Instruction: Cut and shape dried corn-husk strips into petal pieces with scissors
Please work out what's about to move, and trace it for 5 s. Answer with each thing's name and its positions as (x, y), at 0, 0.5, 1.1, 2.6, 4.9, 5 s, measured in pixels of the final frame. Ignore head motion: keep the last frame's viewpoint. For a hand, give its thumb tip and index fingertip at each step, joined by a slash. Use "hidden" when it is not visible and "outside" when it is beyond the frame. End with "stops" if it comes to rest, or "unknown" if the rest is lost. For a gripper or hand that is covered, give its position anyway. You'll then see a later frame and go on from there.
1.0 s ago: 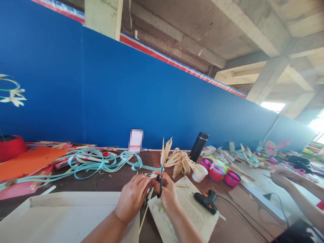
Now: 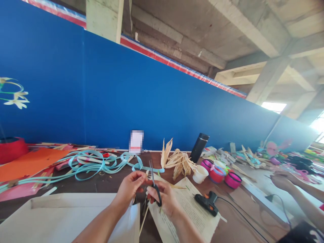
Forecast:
black-handled scissors: (154, 185) (152, 188) (152, 189) (157, 181) (157, 179) (158, 178)
small corn-husk petal piece: (147, 174) (145, 171) (144, 171) (146, 175) (151, 180) (151, 179)
left hand: (147, 176)/(146, 179) (144, 173)/(144, 176) (144, 173)/(143, 177) (146, 175)/(145, 179) (30, 148)/(10, 152) (30, 149)/outside
right hand: (150, 187)/(147, 184) (147, 192)/(144, 190) (146, 192)/(143, 190) (150, 186)/(152, 180) (151, 182)/(154, 176) (150, 182)/(153, 176)

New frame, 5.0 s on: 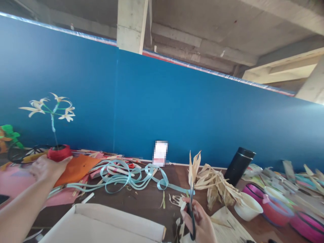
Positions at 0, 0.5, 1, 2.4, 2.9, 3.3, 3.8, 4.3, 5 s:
handmade flower in a red pot: (60, 154) (59, 153) (62, 149) (103, 151) (106, 162) (110, 172) (133, 196) (126, 191) (122, 181)
left hand: (73, 156)/(51, 158) (75, 154)/(46, 158) (76, 150)/(48, 155) (111, 149)/(99, 151) unknown

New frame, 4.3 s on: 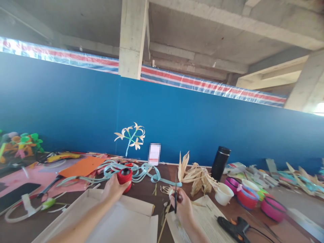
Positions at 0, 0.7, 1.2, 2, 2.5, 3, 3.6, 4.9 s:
handmade flower in a red pot: (125, 180) (122, 174) stops
left hand: (129, 180)/(122, 176) (127, 174)/(120, 171) (125, 172)/(117, 169) (125, 172)/(117, 168) (125, 171)/(116, 169) (125, 172)/(114, 165) (162, 188)/(161, 186) (170, 195)/(170, 197)

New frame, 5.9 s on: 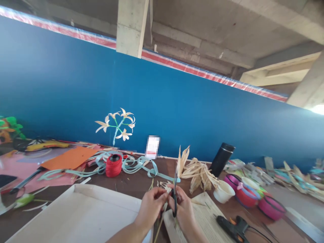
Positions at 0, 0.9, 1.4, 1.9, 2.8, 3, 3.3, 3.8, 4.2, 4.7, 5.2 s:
black-handled scissors: (175, 194) (186, 183) (192, 201) (198, 230) (197, 239) (193, 236) (184, 238) outside outside stops
long dried corn husk with a fringed end: (168, 186) (168, 186) (168, 186) (168, 186) (168, 186) (168, 186) (168, 186) (168, 186) (168, 186) (168, 186) (174, 191)
small corn-husk petal piece: (169, 191) (157, 184) (158, 186) (159, 188) (160, 186) (160, 186) (161, 185) (159, 185) (158, 184) (157, 184) hidden
left hand: (168, 192)/(168, 195) (154, 186)/(155, 188) (155, 190)/(158, 191) (156, 193)/(158, 194) (149, 182)/(151, 182) (150, 183)/(151, 183) (158, 187)/(159, 187) (153, 182)/(153, 185) (154, 185)/(154, 188) stops
right hand: (167, 197)/(170, 187) (182, 183)/(184, 184) (191, 211)/(193, 200) outside/(203, 228) outside/(202, 233) outside/(199, 232) outside/(192, 235) outside outside outside (178, 201)/(177, 194)

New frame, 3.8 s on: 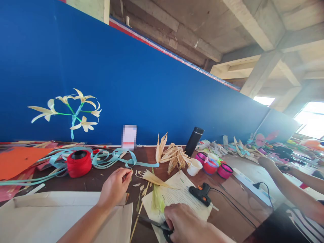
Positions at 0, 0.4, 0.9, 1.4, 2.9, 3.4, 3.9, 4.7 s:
long dried corn husk with a fringed end: (154, 178) (154, 178) (154, 178) (151, 176) (158, 168) (158, 168) (157, 166) (159, 168)
left hand: (131, 172)/(132, 175) (132, 174)/(133, 177) (134, 176)/(135, 180) (132, 176)/(133, 179) (125, 168)/(126, 168) (126, 169)/(127, 170) (127, 169)/(128, 171) (128, 171)/(129, 173)
right hand: (175, 236)/(172, 231) (175, 238)/(172, 232) outside/(169, 240) (157, 184)/(157, 177) (151, 188)/(151, 185) (153, 188)/(153, 187) (148, 181)/(147, 180) (165, 173)/(166, 175)

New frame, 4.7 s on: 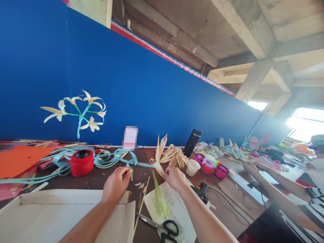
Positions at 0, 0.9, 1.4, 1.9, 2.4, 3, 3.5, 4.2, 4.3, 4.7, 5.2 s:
black-handled scissors: (160, 227) (160, 227) (157, 227) (155, 227) (165, 209) (145, 172) (143, 183) (139, 190) (139, 188) (141, 182) (139, 182)
long dried corn husk with a fringed end: (159, 169) (137, 156) (119, 158) (117, 159) (117, 160) (115, 164) (112, 165) (111, 166) (111, 167) (116, 170) (114, 170)
left hand: (130, 171)/(130, 173) (132, 168)/(133, 169) (129, 166)/(128, 168) (127, 165)/(126, 167) (127, 165)/(126, 167) (126, 164)/(125, 166) (126, 163)/(124, 164) (125, 162)/(123, 162) (126, 163)/(124, 162) (131, 166)/(130, 166) (129, 166)/(128, 168)
right hand: (165, 174)/(166, 175) (160, 178)/(155, 177) (170, 219)/(168, 219) (169, 225)/(165, 223) (171, 229)/(163, 209) (141, 179)/(141, 172) (141, 187)/(139, 184) (134, 196)/(134, 190) (135, 194)/(135, 189) (138, 185)/(136, 183) (136, 184)/(132, 183)

